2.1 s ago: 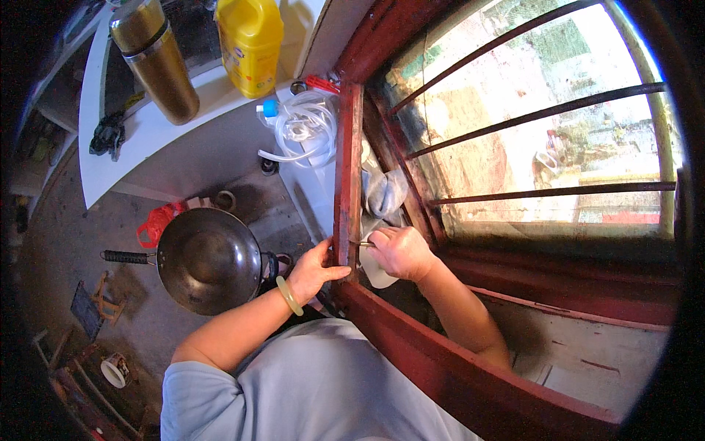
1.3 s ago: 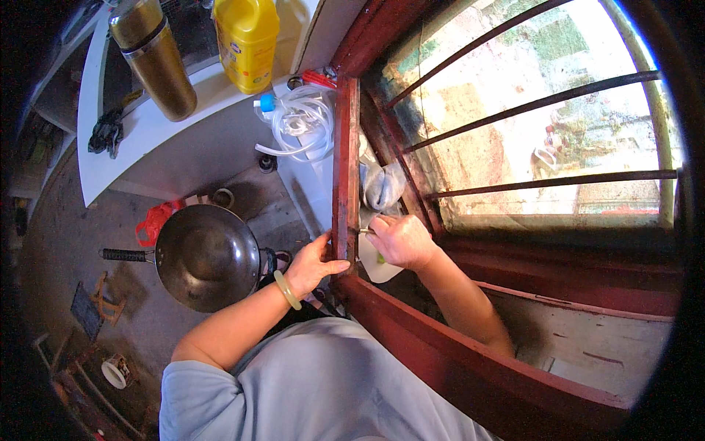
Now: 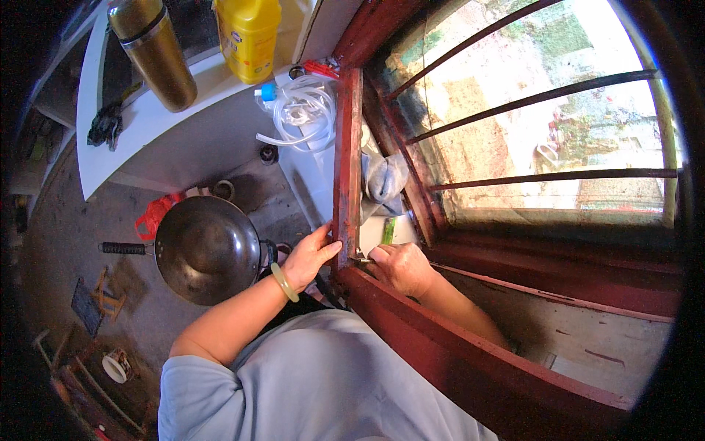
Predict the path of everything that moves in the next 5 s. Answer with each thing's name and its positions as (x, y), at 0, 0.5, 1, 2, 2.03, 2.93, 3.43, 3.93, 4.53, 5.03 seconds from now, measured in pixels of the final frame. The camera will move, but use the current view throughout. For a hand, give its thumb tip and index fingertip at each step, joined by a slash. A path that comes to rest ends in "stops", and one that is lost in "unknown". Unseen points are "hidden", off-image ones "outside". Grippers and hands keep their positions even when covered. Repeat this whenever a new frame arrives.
red-handled pliers: (368, 260) (373, 235) (368, 261) (371, 250) (371, 248) (386, 224) (377, 224) (370, 227) (360, 230) (353, 183)
red wooden window sash: (347, 268) (349, 267) (348, 267) (347, 268) (347, 268) (345, 264) (345, 264) (345, 264) (332, 265) (329, 272)
right hand: (369, 268)/(381, 262) (376, 240)/(386, 236) (369, 267)/(381, 261) (371, 257)/(385, 253) (372, 255)/(385, 251) (384, 231)/(391, 229) (382, 232)/(386, 237) (383, 240)/(381, 247) (358, 239)/(361, 233) (356, 188)/(361, 188)

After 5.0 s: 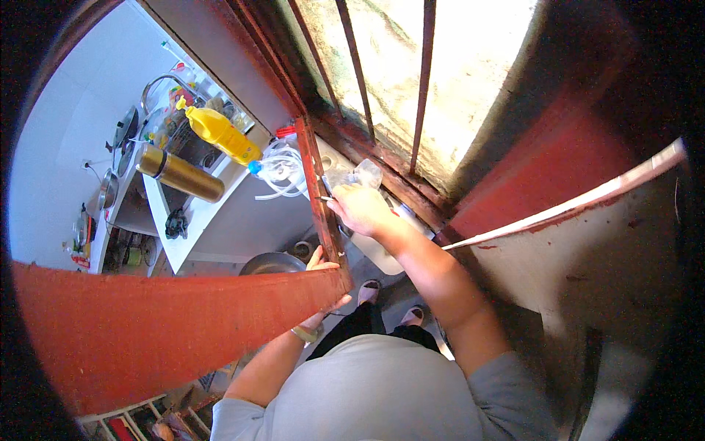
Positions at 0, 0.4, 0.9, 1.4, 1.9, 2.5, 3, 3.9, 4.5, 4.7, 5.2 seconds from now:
red-handled pliers: (331, 200) (341, 180) (362, 170) (355, 158) (358, 165) (371, 188) (375, 213) (385, 242) (371, 206) (364, 193) (360, 177)
left hand: (352, 302)/(330, 254) (349, 303)/(329, 256) (349, 305)/(328, 255) (344, 305)/(337, 261) (324, 254)/(343, 251) (322, 257)/(332, 245) (327, 263)/(325, 240) (326, 268)/(331, 244) (326, 274)/(320, 244) (322, 268)/(318, 244) (315, 258)/(325, 248)
right hand: (332, 202)/(342, 201) (343, 186)/(351, 187) (334, 170)/(336, 169) (329, 159)/(331, 157) (333, 169)/(334, 167) (345, 195)/(345, 192) (348, 222)/(348, 218) (358, 254)/(354, 248) (340, 209)/(345, 206) (336, 193)/(341, 190) (329, 176)/(337, 174)

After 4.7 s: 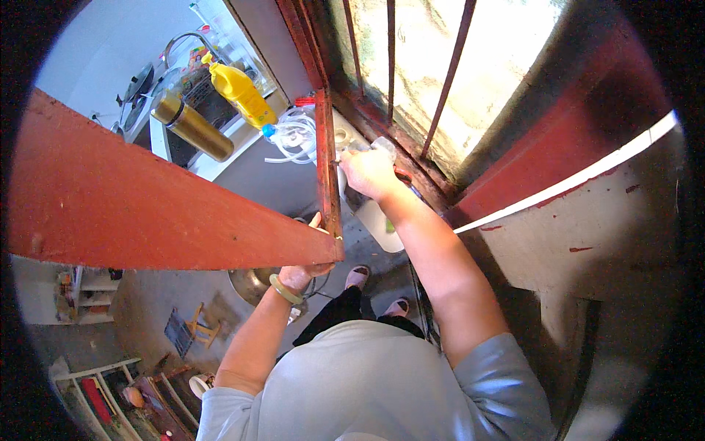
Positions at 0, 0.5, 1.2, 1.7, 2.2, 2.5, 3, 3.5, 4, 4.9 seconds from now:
red-handled pliers: (374, 170) (373, 154) (378, 167) (381, 200) (379, 182) (374, 170) (378, 189) (380, 214) (379, 203) (377, 230)
right hand: (348, 165)/(352, 163) (343, 148)/(350, 148) (346, 170)/(348, 170) (350, 203)/(351, 200) (351, 183)/(355, 182) (348, 170)/(350, 169) (348, 189)/(349, 185) (349, 219)/(351, 214) (346, 204)/(348, 201) (346, 231)/(354, 228)

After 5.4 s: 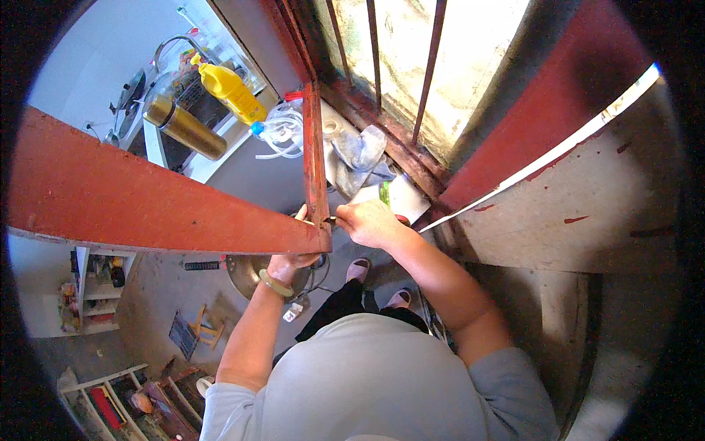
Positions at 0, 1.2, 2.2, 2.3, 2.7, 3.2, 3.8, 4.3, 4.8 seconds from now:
red-handled pliers: (369, 219) (367, 222) (358, 201) (359, 196) (356, 200) (335, 196) (327, 220) (328, 185) (325, 210)
red wooden window sash: (318, 236) (317, 235) (320, 235) (319, 236) (306, 237) (282, 239) (273, 237) stops
left hand: (305, 224)/(311, 204) (307, 223)/(317, 202) (317, 242)/(309, 204) (310, 239)/(309, 207) (293, 237)/(306, 212) (279, 255)/(272, 228) (293, 257)/(279, 241) (299, 259)/(291, 244) (287, 256)/(282, 246)
right hand: (339, 225)/(345, 222) (341, 218)/(350, 218) (355, 202)/(365, 203) (357, 198)/(366, 199) (354, 202)/(362, 201) (332, 198)/(339, 197) (299, 225)/(301, 219) (301, 184)/(304, 184) (299, 217)/(299, 212)

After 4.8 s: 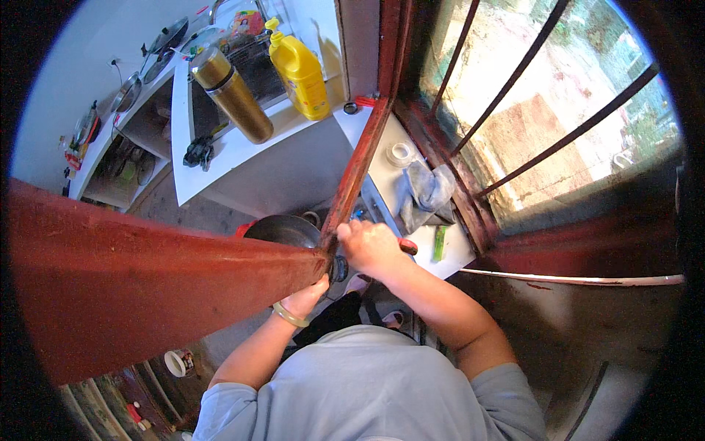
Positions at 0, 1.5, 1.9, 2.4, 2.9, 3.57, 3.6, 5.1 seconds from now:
red-handled pliers: (380, 239) (381, 231) (389, 193) (376, 192) (400, 265) (429, 255) (429, 251) (374, 183)
red wooden window sash: (319, 260) (315, 256) (318, 260) (303, 252) (287, 245) stops
left hand: (321, 273)/(318, 261) (325, 269)/(320, 258) (328, 269)/(322, 256) (312, 263)/(302, 248) (349, 277)/(352, 270) (423, 243)/(418, 226) (427, 243)/(421, 220) (383, 184)/(373, 166)
right hand: (350, 240)/(352, 234) (343, 231)/(342, 225) (343, 209)/(347, 207) (369, 187)/(373, 194) (390, 240)/(386, 249) (437, 223)/(426, 228) (438, 220)/(427, 223) (431, 200)/(431, 189)

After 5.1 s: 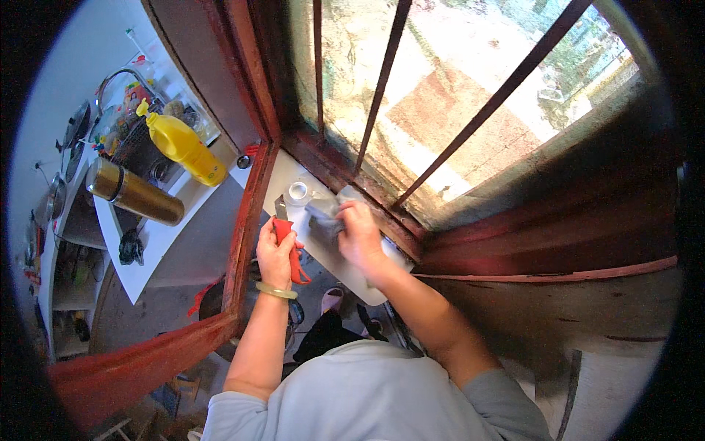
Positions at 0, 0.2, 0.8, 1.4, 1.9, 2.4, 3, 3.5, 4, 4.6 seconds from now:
red-handled pliers: (285, 234) (281, 236) (297, 199) (282, 208) (299, 233) (298, 297) (259, 339) (217, 291) (176, 232) (190, 205)
grey-blue cloth: (331, 216) (342, 206) (400, 215) (397, 226) (396, 230) (352, 271) (323, 307) (256, 293) (231, 257) (237, 257)
roll of clear tape: (298, 192) (298, 192) (309, 195) (302, 206) (319, 235) (313, 293) (271, 337) (193, 295) (185, 223) (199, 196)
left hand: (294, 232)/(280, 215) (292, 235)/(278, 219) (303, 206)/(289, 190) (298, 209)/(286, 195) (310, 240)/(298, 224) (307, 301)/(291, 288) (268, 337)/(250, 333) (187, 302)/(179, 297) (188, 234)/(172, 228) (201, 208)/(186, 199)
right hand: (346, 228)/(342, 218) (365, 219)/(364, 206) (419, 226)/(426, 211) (415, 238)/(420, 221) (414, 239)/(418, 223) (369, 275)/(368, 257) (335, 307)/(331, 295) (276, 299)/(268, 281) (252, 266)/(246, 249) (254, 263)/(250, 250)

